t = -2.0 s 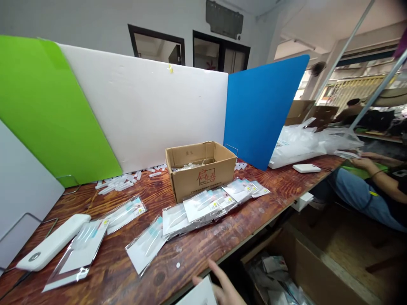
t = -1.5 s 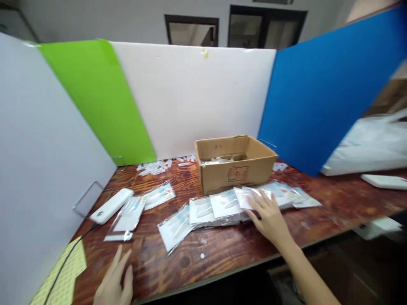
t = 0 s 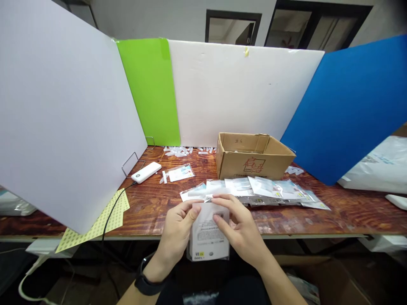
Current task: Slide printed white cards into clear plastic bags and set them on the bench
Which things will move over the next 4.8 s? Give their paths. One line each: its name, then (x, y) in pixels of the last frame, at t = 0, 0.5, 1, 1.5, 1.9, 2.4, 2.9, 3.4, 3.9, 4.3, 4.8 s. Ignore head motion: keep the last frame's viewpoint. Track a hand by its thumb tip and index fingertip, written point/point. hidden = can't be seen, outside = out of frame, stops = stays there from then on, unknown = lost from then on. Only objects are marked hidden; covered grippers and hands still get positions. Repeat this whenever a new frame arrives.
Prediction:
white card in clear bag: (209, 230) (205, 237) (217, 236) (219, 231) (217, 234) (218, 227) (224, 230) (214, 230) (205, 222) (188, 218) (191, 224)
left hand: (201, 204)/(204, 202) (203, 203)/(206, 202) (186, 207)/(197, 203) (191, 207)/(197, 200) (189, 209)/(196, 203) (210, 251)/(221, 237) (212, 231)/(223, 229) (206, 222)/(217, 205) (199, 203)/(205, 192) (175, 196)/(171, 190) (175, 195)/(175, 194)
right hand: (217, 217)/(211, 203) (214, 225)/(211, 215) (231, 239)/(226, 245) (223, 234)/(217, 226) (219, 237)/(215, 237) (222, 234)/(219, 228) (231, 227)/(221, 234) (221, 210)/(210, 202) (218, 187)/(213, 190) (234, 134)/(236, 135) (222, 164)/(222, 157)

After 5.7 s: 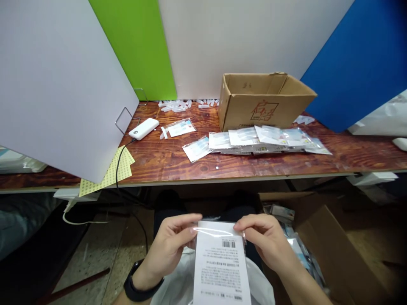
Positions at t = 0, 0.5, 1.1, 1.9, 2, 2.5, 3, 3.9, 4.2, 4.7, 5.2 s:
white card in clear bag: (220, 264) (225, 267) (225, 243) (217, 234) (220, 230) (251, 154) (239, 136) (240, 141) stops
left hand: (199, 228)/(199, 215) (196, 233)/(203, 236) (202, 232)/(209, 220) (206, 207)/(203, 206) (203, 204)/(204, 205) (182, 166)/(188, 165) (174, 133)/(171, 126) (166, 131)/(168, 131) (168, 130)/(168, 131) (167, 125)/(169, 125) (150, 116)/(152, 111)
right hand: (238, 228)/(234, 230) (248, 230)/(240, 232) (225, 223)/(236, 212) (236, 214)/(237, 212) (239, 210)/(241, 207) (254, 164)/(250, 150) (229, 147)/(230, 136) (178, 137)/(174, 131) (182, 124)/(180, 121) (179, 116)/(181, 111) (181, 117)/(180, 117)

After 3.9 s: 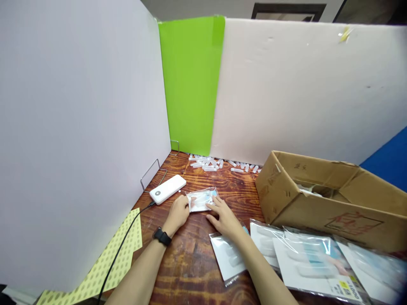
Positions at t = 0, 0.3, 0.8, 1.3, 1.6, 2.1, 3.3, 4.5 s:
white card in clear bag: (202, 200) (205, 203) (209, 202) (211, 197) (202, 203) (208, 211) hidden hidden
white card in clear bag: hidden hidden hidden hidden hidden hidden outside (226, 250)
left hand: (194, 202)/(196, 201) (197, 202)/(196, 200) (200, 202)/(201, 198) (185, 191)/(188, 182) (202, 206)/(204, 200) (208, 214)/(207, 214) unknown
right hand: (209, 216)/(205, 204) (218, 202)/(216, 194) (222, 199)/(222, 188) (222, 197)/(219, 195) (210, 207)/(203, 211) (217, 220)/(211, 211) unknown

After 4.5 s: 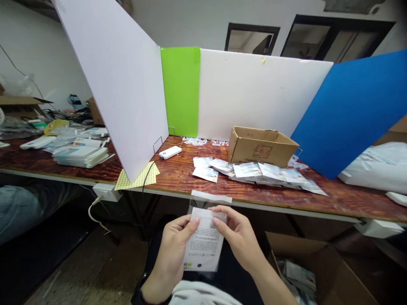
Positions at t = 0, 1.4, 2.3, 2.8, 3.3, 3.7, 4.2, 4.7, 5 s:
white card in clear bag: (205, 239) (228, 256) (228, 224) (210, 190) (198, 167) (219, 171) (221, 216) (219, 223) (219, 222)
thin white adhesive backing strip: (212, 197) (231, 221) (229, 210) (282, 110) hidden hidden hidden hidden hidden
left hand: (200, 218)/(206, 216) (226, 241)/(234, 224) (227, 214)/(234, 205) unknown
right hand: (214, 219)/(211, 213) (239, 235)/(227, 227) (235, 206)/(229, 210) (289, 107)/(285, 108) (249, 121)/(246, 121) (230, 151)/(221, 154) (233, 202)/(228, 202) (234, 210)/(226, 207) (235, 204)/(227, 207)

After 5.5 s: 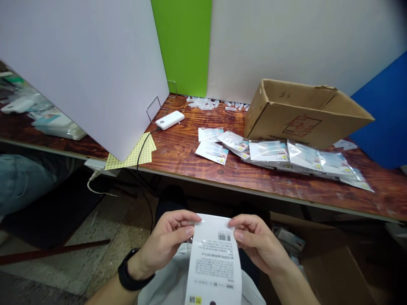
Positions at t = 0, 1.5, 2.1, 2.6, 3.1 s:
white card in clear bag: (214, 259) outside (297, 154) (300, 154) (299, 156)
left hand: (198, 230)/(200, 221) (208, 164)/(209, 152) (229, 142)/(243, 135) (220, 141)/(213, 126) (218, 138)/(214, 126)
right hand: (235, 235)/(229, 226) (364, 166)/(389, 156) (307, 161)/(302, 144) (297, 161)/(313, 142) (222, 167)/(226, 150)

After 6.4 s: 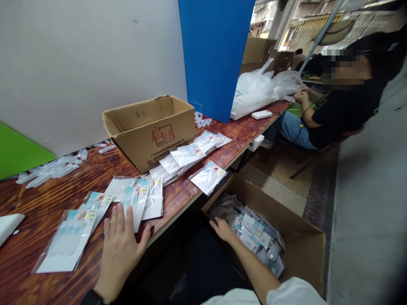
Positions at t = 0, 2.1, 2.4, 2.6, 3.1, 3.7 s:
large cardboard box of packets: (258, 233) (280, 227) (279, 232) (264, 227) (252, 222) (243, 219)
left hand: (146, 226)/(129, 207) (236, 211)/(236, 214) (234, 221)/(230, 220) (222, 214)/(218, 211) (211, 216)/(213, 208) (188, 157)/(173, 152)

